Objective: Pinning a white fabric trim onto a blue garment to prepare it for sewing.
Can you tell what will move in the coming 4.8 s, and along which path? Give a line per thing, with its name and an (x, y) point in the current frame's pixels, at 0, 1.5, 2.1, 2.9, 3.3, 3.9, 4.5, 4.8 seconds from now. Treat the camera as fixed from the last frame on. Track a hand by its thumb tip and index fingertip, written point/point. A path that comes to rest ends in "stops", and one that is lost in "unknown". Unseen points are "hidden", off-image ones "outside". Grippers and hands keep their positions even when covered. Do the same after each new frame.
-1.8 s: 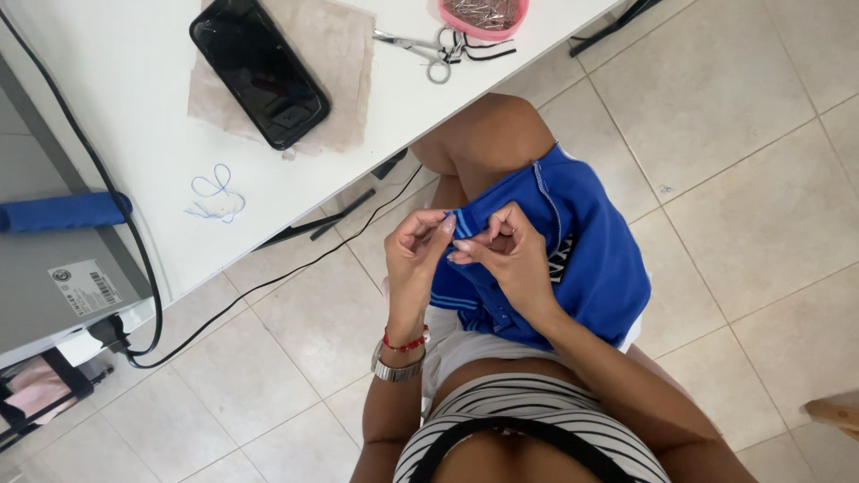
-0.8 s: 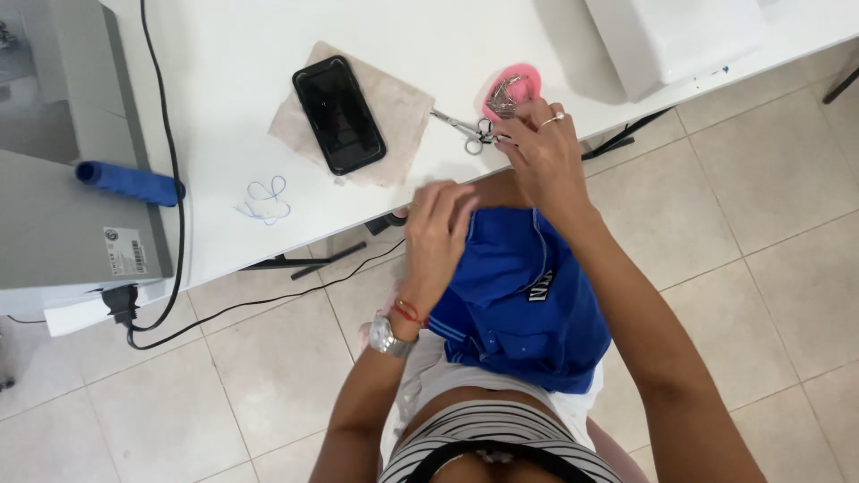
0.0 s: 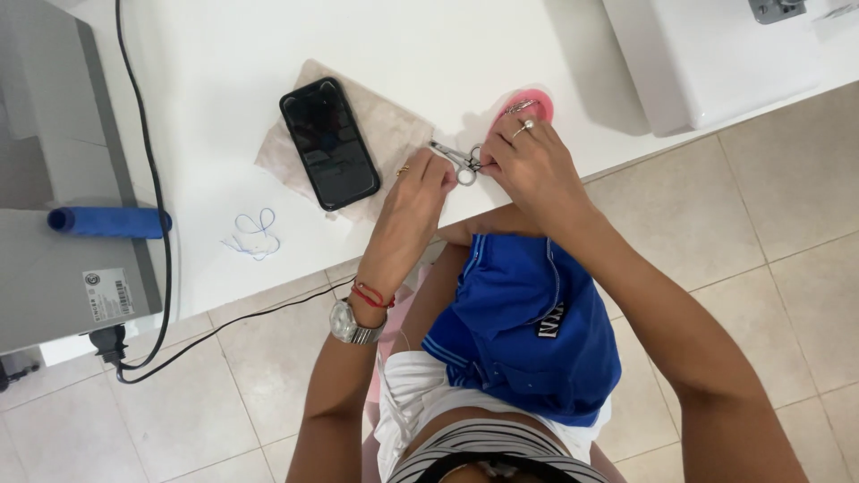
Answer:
blue and white garment: (530, 329) (530, 329) (530, 329) (518, 326) (506, 332) (536, 332) stops
small metal scissors with ribbon: (458, 160) (441, 104) (432, 115) stops
sewing pin: hidden hidden (532, 134) (536, 246) (514, 262) (485, 271) (483, 276) (479, 276)
left hand: (453, 182)/(448, 184) (446, 138)/(436, 134) (510, 141)/(512, 111) (502, 245)/(479, 227) (506, 261)/(496, 247) (480, 255)/(483, 253) (484, 262)/(485, 262) (480, 258)/(483, 255)
right hand: (483, 163)/(494, 162) (529, 131)/(527, 121) (543, 114)/(550, 114) (547, 252)/(546, 248) (517, 275)/(521, 271) (487, 283)/(490, 283) (484, 284)/(488, 283) (481, 285)/(496, 280)

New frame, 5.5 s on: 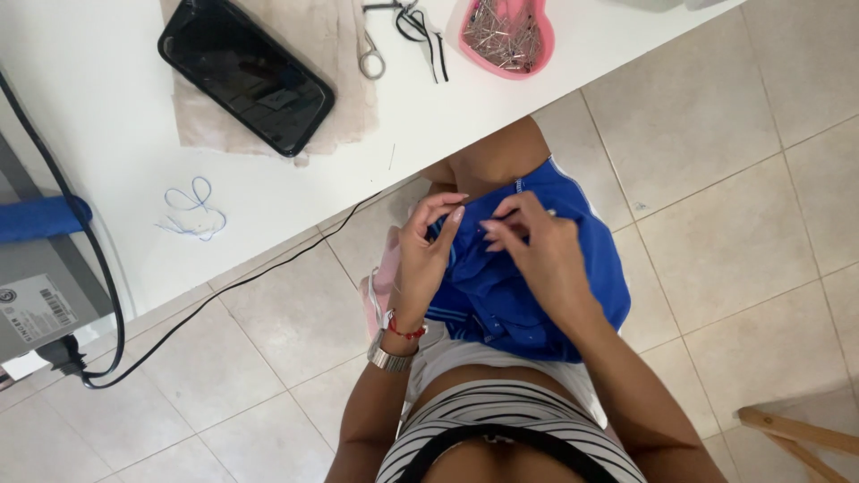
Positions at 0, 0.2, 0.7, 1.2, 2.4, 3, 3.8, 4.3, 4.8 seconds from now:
blue and white garment: (523, 275) (524, 276) (522, 274) (521, 275) (491, 274) (475, 247) (478, 249) (464, 259) (535, 246)
left hand: (460, 209)/(464, 194) (462, 205)/(473, 182) (463, 205)/(472, 183) (469, 206)/(479, 180) (500, 182)/(502, 162) (467, 149)/(463, 144) (468, 152)/(459, 148) (457, 168)/(451, 163) (497, 164)/(492, 146)
right hand: (483, 228)/(497, 220) (504, 191)/(500, 172) (497, 200)/(504, 188) (494, 197)/(503, 183) (327, 158)/(349, 170) (278, 168)/(327, 156) (259, 190)/(315, 161) (289, 67)/(295, 55) outside

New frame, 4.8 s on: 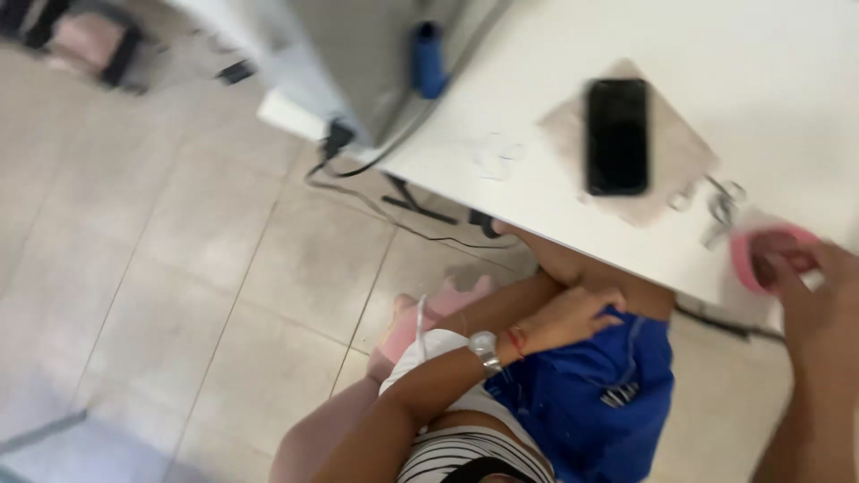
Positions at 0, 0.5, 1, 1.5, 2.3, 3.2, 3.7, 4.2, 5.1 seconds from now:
blue and white garment: (597, 392) (584, 388) (582, 387) (579, 386) (591, 387) (607, 403) (592, 401) (599, 400) (592, 391)
sewing pin: hidden hidden hidden (755, 249) (750, 322) (568, 332) (564, 329) (572, 328) hidden
left hand: (622, 322)/(625, 309) (605, 320)/(607, 310) (605, 318)/(604, 308) (599, 315)/(593, 308) (606, 317)/(603, 318) (604, 325)/(604, 322) (591, 319)/(592, 312) (597, 319)/(603, 306) (625, 326)/(603, 308)
right hand: (760, 261)/(785, 257) (737, 254)/(746, 241) (742, 259)/(756, 243) (754, 249)/(762, 247) (756, 324)/(759, 324) (564, 336)/(568, 343) (562, 334)/(567, 338) (573, 331)/(574, 339) (638, 337)/(667, 315)

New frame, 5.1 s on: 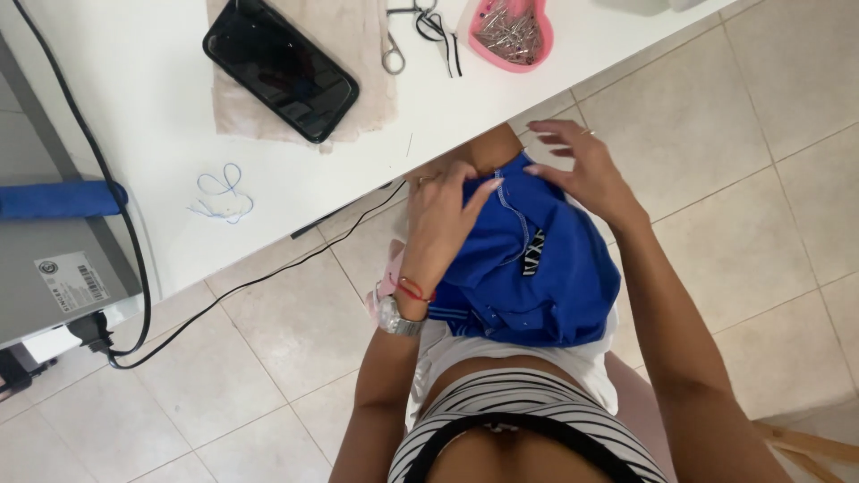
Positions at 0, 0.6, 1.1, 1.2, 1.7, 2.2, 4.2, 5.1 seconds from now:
blue and white garment: (526, 262) (538, 289) (540, 339) (525, 354) (522, 396) (513, 456) outside (519, 348)
left hand: (499, 183)/(475, 180) (525, 218)/(510, 209) (436, 423)/(438, 413) outside/(410, 471) outside outside outside (478, 308)/(478, 303)
right hand: (526, 171)/(531, 125) (511, 227)/(487, 192) (629, 261)/(611, 252) (695, 271)/(635, 274) (727, 367)/(723, 355) (744, 433)/(721, 419) outside (561, 226)/(572, 217)

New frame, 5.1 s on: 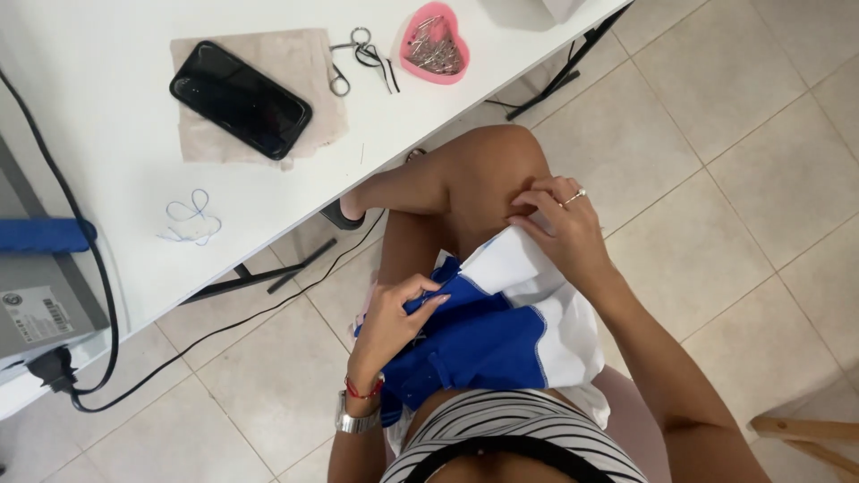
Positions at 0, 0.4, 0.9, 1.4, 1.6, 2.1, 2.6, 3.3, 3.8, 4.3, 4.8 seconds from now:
blue and white garment: (490, 329) (473, 325) (465, 335) (469, 333) (471, 335) (472, 333) (472, 331) (475, 332) (468, 328) (467, 318) (465, 315)
left hand: (445, 296)/(444, 291) (436, 296)/(431, 290) (433, 307)/(426, 289) (435, 303)/(428, 301) (456, 302)/(443, 288) (461, 303)/(450, 288) (460, 291)/(455, 278) (452, 288)/(457, 277) (454, 274)/(452, 270) (449, 268)/(449, 263) (446, 267)/(447, 263)
right hand: (510, 212)/(517, 200) (620, 161)/(631, 144) (442, 298)/(442, 287) (454, 286)/(449, 273) (457, 286)/(452, 275) (463, 293)/(464, 284) (460, 282)/(467, 277) (466, 279)/(468, 275) (437, 136)/(421, 111) (429, 54)/(428, 36) (431, 5)/(428, 14)

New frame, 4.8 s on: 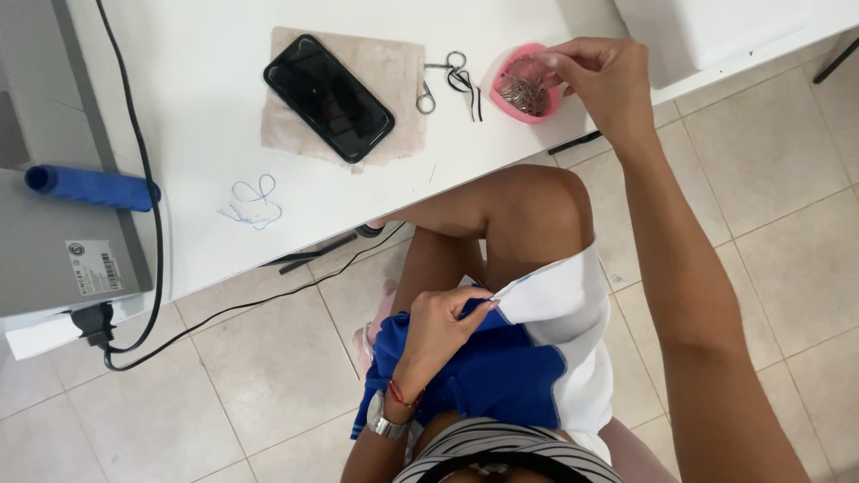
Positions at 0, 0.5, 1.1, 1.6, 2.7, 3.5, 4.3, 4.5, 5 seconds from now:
blue and white garment: (503, 356) (502, 357) (522, 359) (520, 359) (532, 358) stops
sewing pin: (541, 59) (522, 249) (522, 327) (511, 321) (512, 322) (512, 325) hidden hidden hidden
left hand: (493, 304)/(493, 299) (494, 304)/(495, 297) (499, 306)/(503, 300) (504, 305)/(506, 299) (511, 317)/(513, 309) (515, 321)/(511, 314) (511, 326)/(510, 317) stops
right hand: (541, 55)/(535, 62) (538, 235)/(538, 206) (532, 328)/(527, 323) (519, 329)/(518, 323) (514, 325)/(516, 321) (516, 326)/(517, 323) (537, 329)/(538, 322) (521, 328)/(527, 320) (533, 323)/(534, 328)

